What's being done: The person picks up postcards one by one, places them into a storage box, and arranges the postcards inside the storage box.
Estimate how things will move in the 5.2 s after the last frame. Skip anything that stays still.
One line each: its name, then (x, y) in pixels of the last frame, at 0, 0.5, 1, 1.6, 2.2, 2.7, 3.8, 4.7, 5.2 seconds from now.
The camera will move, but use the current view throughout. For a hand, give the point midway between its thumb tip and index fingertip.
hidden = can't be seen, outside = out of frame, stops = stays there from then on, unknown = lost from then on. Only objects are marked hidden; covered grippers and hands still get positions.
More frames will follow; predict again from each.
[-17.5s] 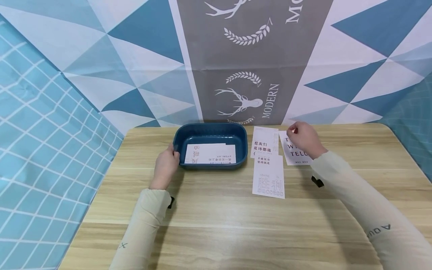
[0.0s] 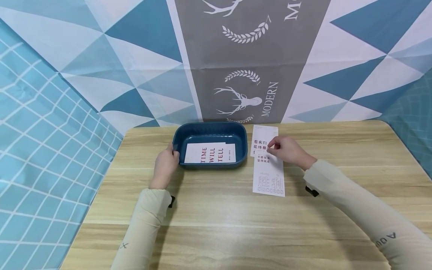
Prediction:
white postcard with pale outlined lettering: (269, 174) (269, 174) (269, 174) (269, 174) (263, 172) (262, 171) (263, 171) (265, 164) (270, 161)
right hand: (267, 150) (265, 151) (258, 154) (254, 160) (254, 164) (254, 167) (263, 165) (265, 162) (267, 154)

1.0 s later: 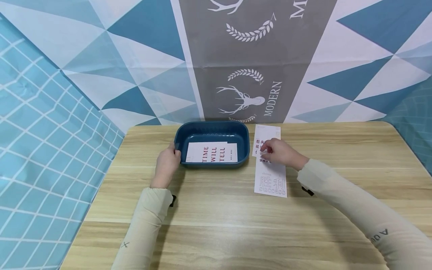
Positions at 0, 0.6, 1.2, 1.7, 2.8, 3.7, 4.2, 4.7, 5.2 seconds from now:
white postcard with pale outlined lettering: (271, 175) (271, 175) (270, 174) (269, 174) (269, 174) (270, 167) (275, 163) (284, 156) (285, 151)
right hand: (260, 155) (256, 160) (256, 164) (256, 167) (265, 165) (268, 162) (270, 154) (278, 144) (278, 136)

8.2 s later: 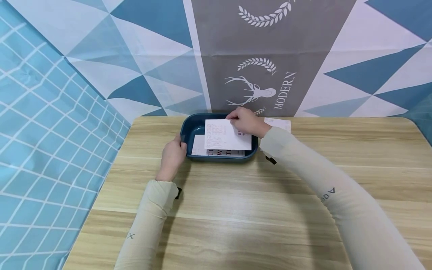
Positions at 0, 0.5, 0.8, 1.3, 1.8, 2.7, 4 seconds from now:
white postcard with pale outlined lettering: (228, 135) (224, 143) (223, 145) stops
right hand: (225, 120) (220, 129) (219, 133) (219, 137) (223, 137) (271, 122) (285, 125)

